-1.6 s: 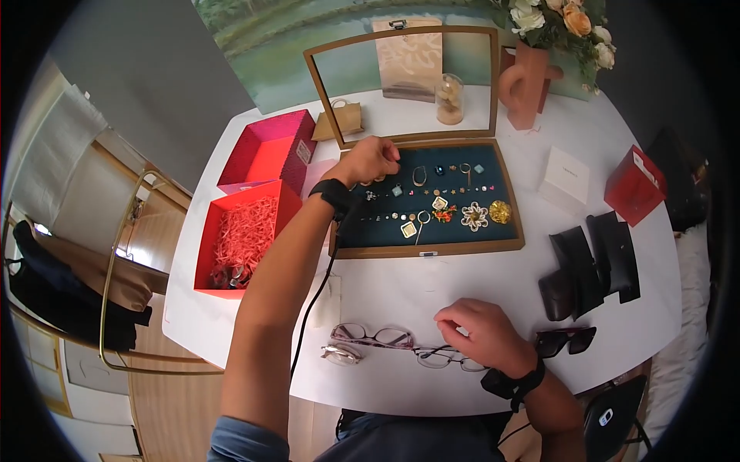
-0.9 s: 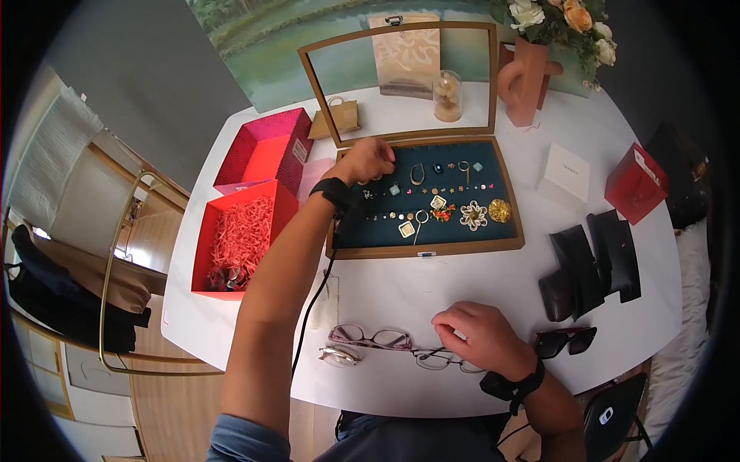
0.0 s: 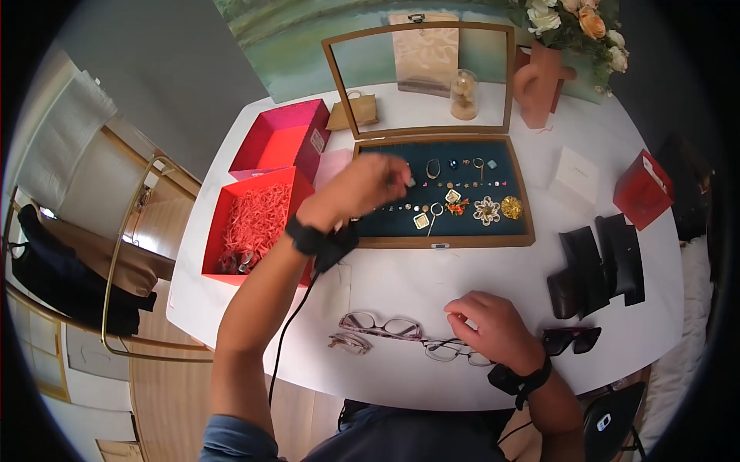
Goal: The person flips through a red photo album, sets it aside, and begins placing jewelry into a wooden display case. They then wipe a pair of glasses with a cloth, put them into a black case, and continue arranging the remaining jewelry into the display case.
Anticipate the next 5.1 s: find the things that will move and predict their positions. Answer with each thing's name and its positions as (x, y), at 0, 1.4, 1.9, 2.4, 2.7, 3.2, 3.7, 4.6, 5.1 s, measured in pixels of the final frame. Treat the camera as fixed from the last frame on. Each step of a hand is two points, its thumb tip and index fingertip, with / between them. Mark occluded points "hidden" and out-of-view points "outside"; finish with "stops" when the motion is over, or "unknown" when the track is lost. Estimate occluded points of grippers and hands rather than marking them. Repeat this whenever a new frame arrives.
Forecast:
thin metal folding glasses with brown tips: (349, 343) (362, 352) (424, 345) (435, 331) (438, 332) (446, 339) (451, 343) (454, 337) (447, 341)
cream cleaning cloth: (333, 293) (333, 293) (333, 293) (333, 293) (333, 293) (333, 293) (333, 293) (333, 293) (345, 277)
left hand: (399, 192)/(401, 186) (356, 362)/(360, 341) (413, 365)/(421, 335) (421, 352)/(426, 329) (427, 344)/(434, 329) (425, 320)/(427, 324) (419, 330)/(424, 323) (362, 318)/(365, 304) (332, 288)/(336, 275)
right hand: (455, 319)/(453, 313) (562, 301)/(568, 273) (429, 365)/(429, 337) (443, 335)/(437, 326) (447, 328)/(438, 328) (440, 342)/(427, 326) (448, 338)/(442, 320) (486, 317)/(477, 316) (474, 319)/(468, 316)

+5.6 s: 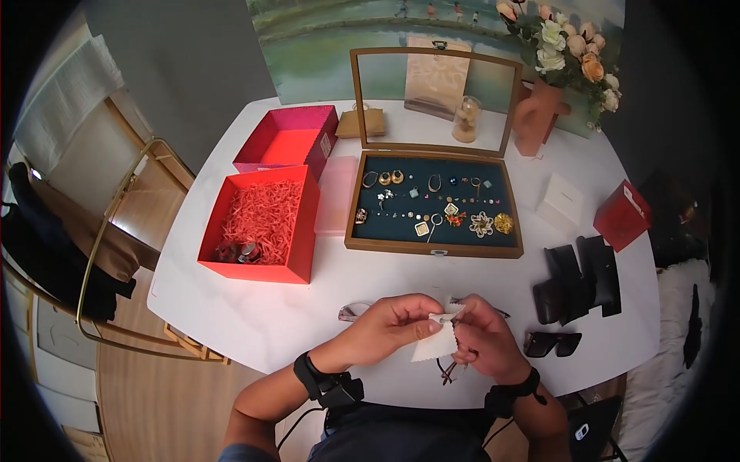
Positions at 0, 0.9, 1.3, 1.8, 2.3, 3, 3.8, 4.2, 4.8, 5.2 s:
thin metal folding glasses with brown tips: (451, 352) (471, 326) (467, 319) (463, 337) (454, 338) (455, 339) (476, 313) (472, 313) (485, 316) (489, 317)
cream cleaning cloth: (437, 338) (429, 343) (412, 336) (456, 327) (447, 320) (451, 301) (443, 338) (441, 335) (428, 347) (408, 342)
left hand: (436, 324)/(447, 319) (422, 334)/(438, 341) (402, 320)/(433, 314) (448, 329)/(456, 314) (446, 322)/(450, 300) (451, 302)/(458, 298) (454, 343)/(450, 331) (451, 336)/(450, 323) (444, 363)/(445, 355) (423, 367)/(436, 347)
right hand: (455, 327)/(459, 324) (491, 305)/(497, 299) (488, 300)/(489, 299) (487, 288)/(453, 289) (466, 296)/(438, 287) (469, 293)/(441, 285) (507, 261)/(490, 251) (508, 261)/(485, 267) (530, 243)/(510, 265) (542, 239)/(523, 261)

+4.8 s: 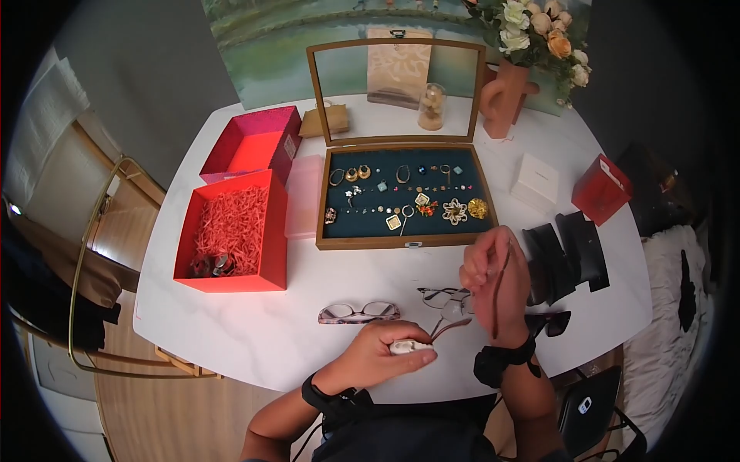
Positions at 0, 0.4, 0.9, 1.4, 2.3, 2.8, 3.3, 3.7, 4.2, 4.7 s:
thin metal folding glasses with brown tips: (465, 307) (469, 308) (452, 327) (463, 326) (452, 319) (462, 328) (466, 322) (488, 297) (485, 314) (469, 318)
cream cleaning cloth: (407, 346) (384, 343) (437, 313) (428, 350) (436, 344) (441, 338) (420, 362) (414, 361) (433, 327) (445, 325)
left hand: (429, 359)/(428, 350) (407, 365)/(418, 344) (441, 324)/(454, 309) (437, 349)/(442, 361) (423, 340)/(448, 323) (440, 330)/(444, 339) (419, 350)/(419, 366) (411, 358)/(413, 359) (431, 362)/(436, 327) (424, 366)/(447, 360)
right hand: (505, 227)/(486, 252) (517, 222)/(499, 247) (473, 259)/(458, 281) (481, 251)/(474, 271) (494, 235)/(482, 260) (487, 268)/(484, 278) (478, 291)/(480, 288) (523, 254)/(522, 247) (505, 273)/(517, 265) (504, 263)/(504, 262)

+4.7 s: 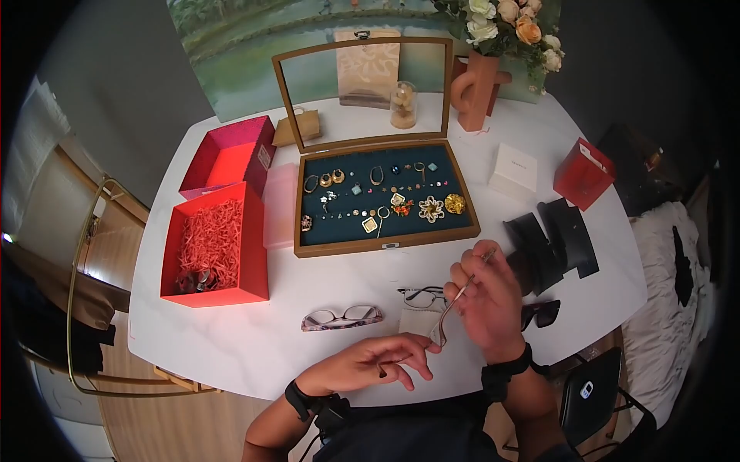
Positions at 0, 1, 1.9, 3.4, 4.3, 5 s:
thin metal folding glasses with brown tips: (445, 318) (427, 321) (377, 363) (409, 338) (398, 326) (372, 300)
small dark brown glasses case: (523, 274) (523, 274) (523, 274) (523, 274) (503, 262) (385, 332)
left hand: (402, 369)/(428, 360) (401, 343)/(419, 345) (407, 321)/(404, 302) (414, 353)/(414, 327) (390, 335)/(398, 309) (377, 309)/(378, 283)
right hand: (478, 259)/(479, 258) (482, 255)/(465, 263) (414, 290)/(393, 303) (463, 306)/(467, 264) (504, 282)/(512, 241) (385, 354)/(388, 310)

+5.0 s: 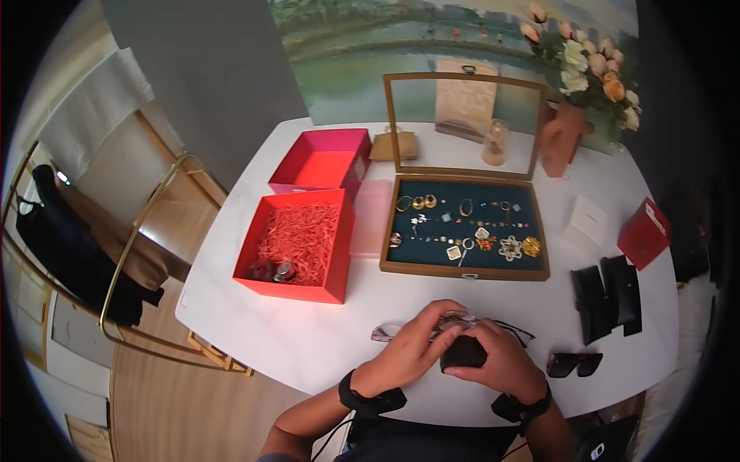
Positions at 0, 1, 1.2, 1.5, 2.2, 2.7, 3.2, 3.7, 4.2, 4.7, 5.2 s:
thin metal folding glasses with brown tips: (453, 322) (469, 349) (473, 348) hidden hidden hidden hidden hidden hidden hidden hidden
small dark brown glasses case: (464, 352) (464, 359) (467, 360) (472, 355) (481, 352) (486, 344) (474, 337) (472, 338) (465, 345) (308, 242) (309, 275)
left hand: (456, 332)/(461, 308) (459, 360)/(473, 341) (460, 362)/(475, 343) (460, 357)/(473, 339) (466, 350)/(471, 341) (467, 347)/(474, 324) (460, 333)/(467, 320) (458, 331)/(465, 322) (454, 363)/(461, 332) (304, 257)/(296, 236) (303, 282)/(308, 273)
right hand: (449, 374)/(461, 334) (485, 362)/(470, 335) (490, 360)/(467, 335) (491, 358)/(465, 337) (489, 370)/(467, 339) (466, 369)/(475, 320) (470, 355)/(472, 320) (472, 351)/(473, 320) (463, 370)/(466, 328) (468, 366)/(466, 331) (462, 362)/(461, 342)

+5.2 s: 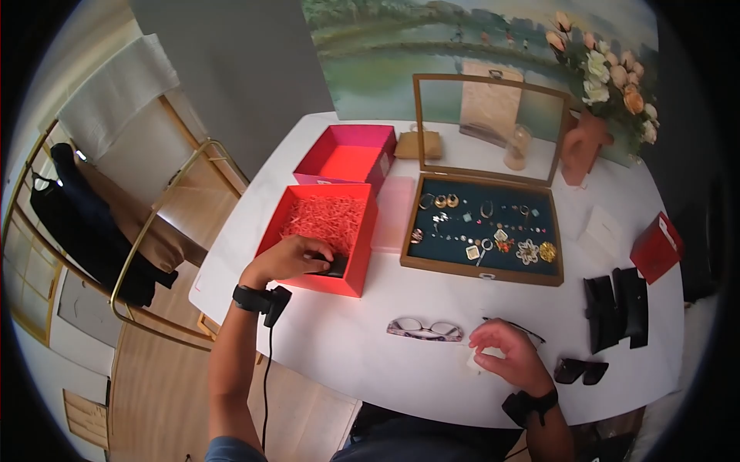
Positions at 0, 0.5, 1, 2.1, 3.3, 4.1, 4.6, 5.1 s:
cream cleaning cloth: (482, 359) (482, 359) (482, 359) (482, 359) (511, 327) (522, 345) (526, 367) (497, 315)
dark sunglasses with red arms: (580, 371) (580, 371) (571, 367) (499, 380) (520, 341) (520, 336) (537, 326) (548, 363)
left hand: (324, 272)/(329, 262) (415, 333)/(419, 315) (411, 336)/(417, 318) (495, 398)/(503, 376) (498, 341)/(508, 329) (505, 366)/(523, 350) (502, 391)/(523, 378) (473, 310)/(479, 300)
right hand: (475, 360)/(476, 339) (577, 355)/(587, 327) (572, 383)/(576, 357) (516, 392)/(514, 377) (500, 375)/(515, 343) (536, 327)/(520, 329) (558, 305)/(537, 307) (568, 316)/(545, 340)

